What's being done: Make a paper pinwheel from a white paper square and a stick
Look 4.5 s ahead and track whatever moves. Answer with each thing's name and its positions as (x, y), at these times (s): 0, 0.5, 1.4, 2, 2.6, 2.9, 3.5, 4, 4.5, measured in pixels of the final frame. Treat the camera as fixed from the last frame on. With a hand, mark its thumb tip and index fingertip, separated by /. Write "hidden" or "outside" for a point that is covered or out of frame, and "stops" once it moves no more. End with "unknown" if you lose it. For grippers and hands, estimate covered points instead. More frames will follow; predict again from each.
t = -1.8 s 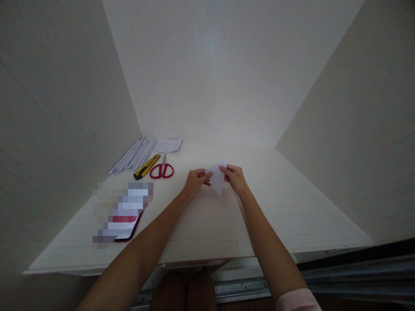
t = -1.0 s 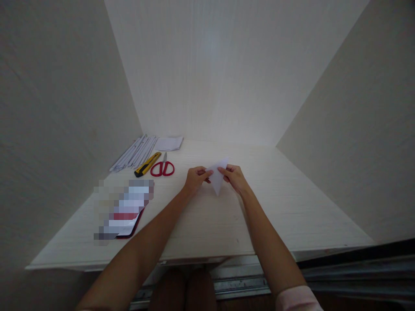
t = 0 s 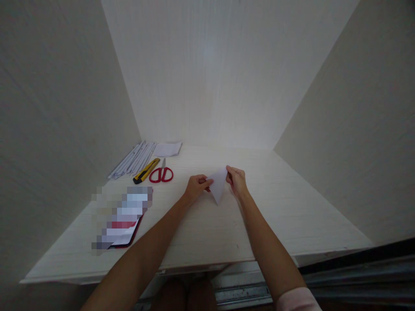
white paper square: (218, 184) (216, 183) (210, 177) (204, 172) (206, 173) (206, 171) (205, 173) (206, 173) (206, 176)
left hand: (215, 180)/(211, 184) (212, 179)/(209, 182) (207, 174)/(204, 179) (199, 170)/(197, 174) (202, 170)/(201, 172) (196, 165)/(203, 171) (198, 169)/(202, 169) (199, 168)/(202, 170) (202, 175)/(203, 173)
right hand: (226, 166)/(228, 176) (222, 169)/(220, 176) (212, 179)/(216, 187) (209, 187)/(209, 184) (211, 179)/(214, 166) (213, 176)/(213, 172) (213, 179)/(210, 174) stops

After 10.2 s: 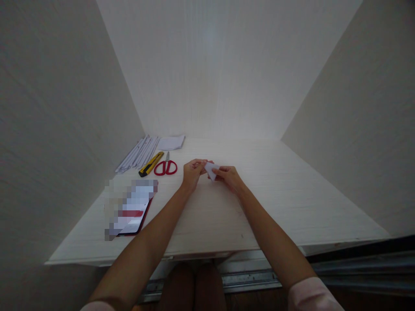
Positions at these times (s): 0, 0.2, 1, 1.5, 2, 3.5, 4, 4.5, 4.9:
left hand: (207, 161)/(207, 162) (206, 161)/(207, 162) (205, 160)/(205, 161) (204, 159)/(203, 160) (201, 159)/(200, 160) (214, 171)/(211, 174) (206, 162)/(210, 164) (212, 170)/(213, 165) (210, 168)/(211, 169)
right hand: (213, 169)/(211, 171) (213, 169)/(211, 172) (209, 177)/(208, 175) (209, 178)/(211, 179) (207, 178)/(211, 177) (218, 171)/(221, 181) (223, 167)/(227, 176) (224, 165)/(228, 173) (224, 163)/(219, 167)

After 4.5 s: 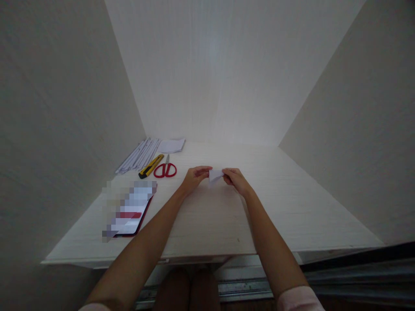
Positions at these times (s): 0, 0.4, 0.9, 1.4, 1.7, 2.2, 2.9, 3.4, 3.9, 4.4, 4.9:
white paper square: (215, 176) (214, 168) (210, 174) (213, 169) (214, 170) (212, 169) (211, 175) (213, 178) (210, 168) (209, 159) (207, 159)
left hand: (211, 174)/(212, 169) (209, 172)/(210, 172) (208, 171)/(206, 167) (214, 178)/(211, 165) (215, 179)/(211, 165) (212, 173)/(209, 164) (199, 175)/(208, 171) (211, 183)/(211, 173) (204, 170)/(202, 159) (198, 162)/(198, 154) (200, 163)/(200, 155)
right hand: (223, 170)/(226, 177) (223, 167)/(217, 172) (217, 176)/(214, 177) (218, 174)/(213, 173) (218, 176)/(213, 172) (219, 173)/(216, 172) (222, 177)/(220, 178) (221, 183)/(222, 183) (222, 176)/(217, 168) (221, 169)/(216, 168) (219, 170)/(215, 168)

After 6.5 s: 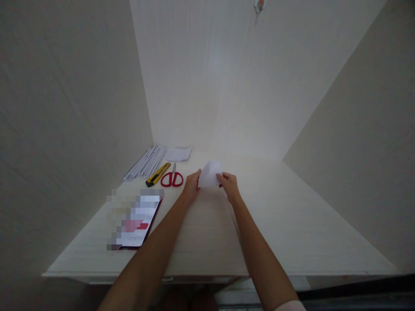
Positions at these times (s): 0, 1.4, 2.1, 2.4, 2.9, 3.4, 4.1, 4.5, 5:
white paper square: (209, 175) (224, 188) (226, 187) (218, 187) (214, 183) (215, 183) (216, 183) (215, 183) (220, 189)
left hand: (202, 168)/(208, 171) (220, 187)/(220, 189) (216, 179)/(219, 186) (217, 183)/(218, 185) (212, 176)/(216, 180) (216, 180)/(218, 184) (217, 182)/(219, 182) (217, 181)/(217, 184) (222, 187)/(221, 191)
right hand: (218, 174)/(218, 180) (227, 168)/(221, 173) (231, 168)/(225, 174) (218, 176)/(213, 177) (215, 179)/(212, 177) (216, 180)/(215, 173) (217, 179)/(216, 176) (217, 178)/(216, 176) (221, 180)/(219, 185)

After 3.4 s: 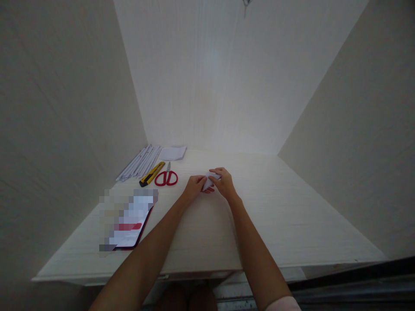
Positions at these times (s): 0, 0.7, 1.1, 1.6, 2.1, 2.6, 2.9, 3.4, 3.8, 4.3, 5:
white paper square: (209, 181) (210, 180) (210, 181) (214, 186) (211, 184) (211, 181) (210, 181) (211, 181) (214, 181) (215, 180) (211, 192)
left hand: (210, 177)/(213, 181) (211, 179)/(214, 179) (211, 179)/(212, 181) (216, 184)/(216, 188) (212, 181)/(212, 186) (209, 180)/(209, 184) (210, 179)/(208, 183) (209, 179)/(207, 183) (212, 184)/(212, 185) (212, 184)/(213, 184) (204, 176)/(207, 178)
right hand: (210, 177)/(209, 171) (211, 177)/(210, 173) (212, 176)/(211, 173) (215, 177)/(214, 182) (216, 180)/(217, 187) (221, 177)/(223, 185) (218, 174)/(216, 180) (218, 177)/(219, 185) (222, 178)/(225, 186) (222, 176)/(223, 182) (218, 184)/(221, 190)

